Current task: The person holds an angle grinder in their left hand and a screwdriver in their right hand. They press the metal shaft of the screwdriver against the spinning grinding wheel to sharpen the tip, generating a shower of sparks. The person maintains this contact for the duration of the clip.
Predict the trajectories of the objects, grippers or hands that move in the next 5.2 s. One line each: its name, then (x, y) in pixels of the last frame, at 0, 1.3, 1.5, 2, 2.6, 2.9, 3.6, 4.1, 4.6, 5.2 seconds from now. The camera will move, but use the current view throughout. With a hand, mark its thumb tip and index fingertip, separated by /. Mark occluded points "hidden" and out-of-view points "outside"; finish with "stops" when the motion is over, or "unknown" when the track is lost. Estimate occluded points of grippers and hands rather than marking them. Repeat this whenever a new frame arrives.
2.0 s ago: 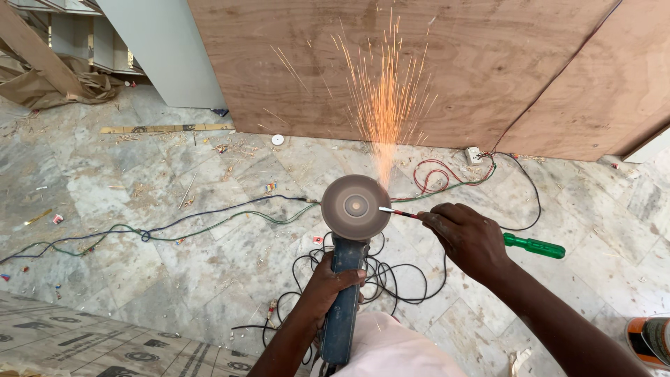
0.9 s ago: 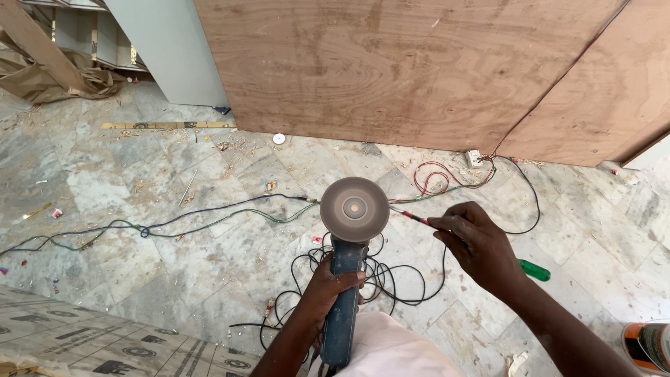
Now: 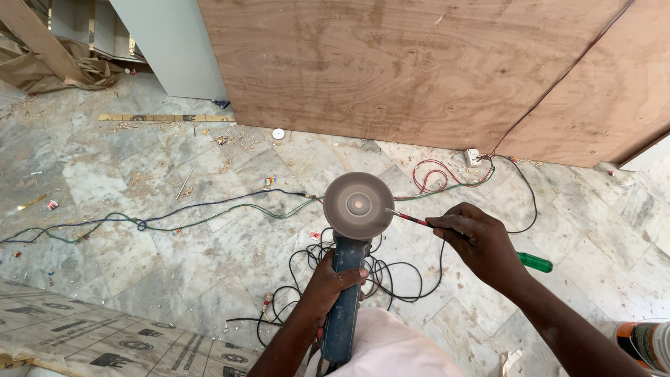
right hand: (437, 234)/(431, 220) (434, 225)/(428, 217) (436, 226)/(427, 217) (437, 227)/(432, 218) (458, 230)/(447, 223) (454, 230)/(445, 224) (432, 224)/(429, 217) (435, 224)/(431, 216) stops

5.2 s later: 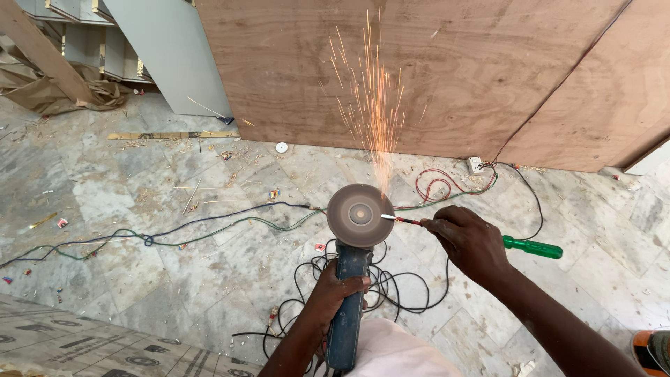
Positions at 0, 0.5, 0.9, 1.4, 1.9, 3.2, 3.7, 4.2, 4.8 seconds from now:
green-handled screwdriver: (472, 235) (474, 234) (476, 246) (474, 249) (476, 239) (472, 235) (481, 240) (467, 250) (473, 243)
right hand: (433, 231)/(427, 224) (433, 231)/(425, 223) (468, 232)/(457, 227) (461, 234)/(450, 231) (436, 234)/(432, 226) (433, 230)/(429, 223) (455, 234)/(448, 217) (449, 235)/(438, 233) (443, 233)/(436, 224)

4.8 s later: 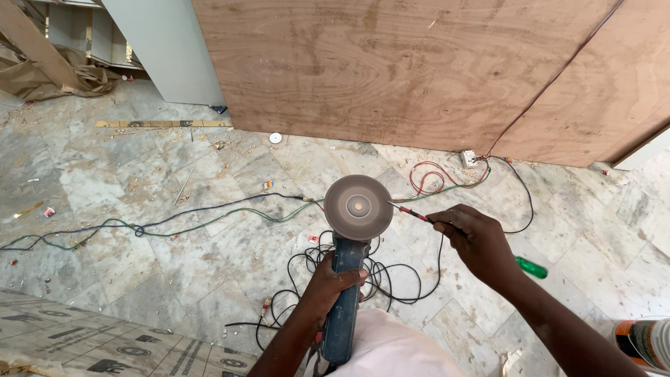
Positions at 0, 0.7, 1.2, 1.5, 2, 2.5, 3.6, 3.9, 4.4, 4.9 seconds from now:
green-handled screwdriver: (468, 238) (470, 233) (471, 231) (470, 231) (480, 231) (480, 232) (461, 244) (462, 237) (466, 235) (469, 233)
right hand: (438, 227)/(432, 218) (434, 227)/(421, 218) (435, 226)/(422, 217) (435, 227)/(422, 216) (446, 227)/(443, 216) (444, 227)/(447, 218) (436, 235)/(429, 226) (429, 230)/(423, 220) stops

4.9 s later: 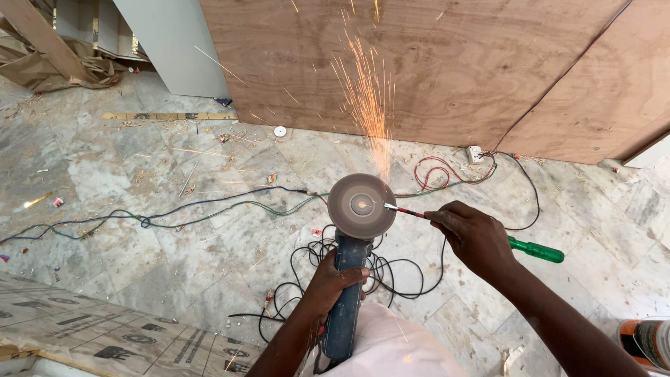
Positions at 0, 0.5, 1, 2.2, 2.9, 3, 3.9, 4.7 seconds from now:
blue angle grinder: (354, 249) (355, 251) (345, 241) (351, 265) stops
green-handled screwdriver: (474, 231) (475, 230) (493, 236) (466, 257) (477, 247) (478, 246) (479, 243) (472, 240)
left hand: (368, 272)/(359, 257) (369, 273)/(360, 260) (357, 262)/(349, 252) (364, 282)/(350, 262) stops
right hand: (434, 225)/(426, 214) (434, 226)/(427, 217) (460, 229)/(464, 215) (434, 249)/(436, 239) (438, 239)/(435, 230) (438, 238)/(436, 230) (438, 236)/(434, 226) (446, 234)/(448, 226)

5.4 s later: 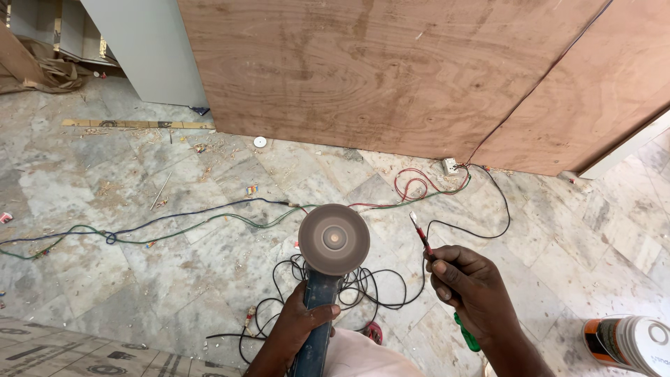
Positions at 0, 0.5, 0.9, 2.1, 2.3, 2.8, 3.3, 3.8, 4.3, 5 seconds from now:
green-handled screwdriver: (444, 281) (452, 265) (449, 262) (451, 261) (451, 261) (443, 301) (446, 318) (551, 243) (521, 239) (475, 196)
right hand: (439, 264)/(431, 259) (415, 258)/(415, 247) (410, 254)/(407, 247) (412, 255)/(409, 247) (411, 255)/(408, 248) (448, 255)/(435, 251) (431, 296)/(428, 275) (560, 236)/(527, 239) (534, 231)/(509, 236) (401, 222)/(406, 223)

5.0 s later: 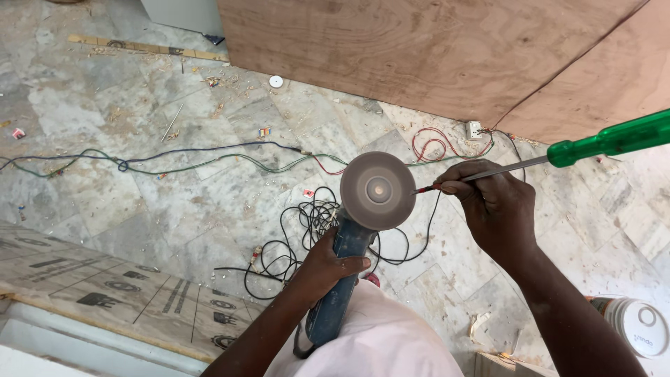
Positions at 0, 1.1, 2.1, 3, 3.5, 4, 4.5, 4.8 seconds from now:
green-handled screwdriver: (539, 160) (517, 156) (517, 159) (562, 156) (546, 165) (539, 168) (557, 169) (560, 194)
right hand: (445, 180)/(450, 182) (431, 181)/(437, 179) (430, 183)/(436, 182) (474, 171)/(468, 172) (541, 168)/(528, 165) (533, 173)/(524, 163) (525, 180)/(527, 166) (477, 189)/(479, 183)

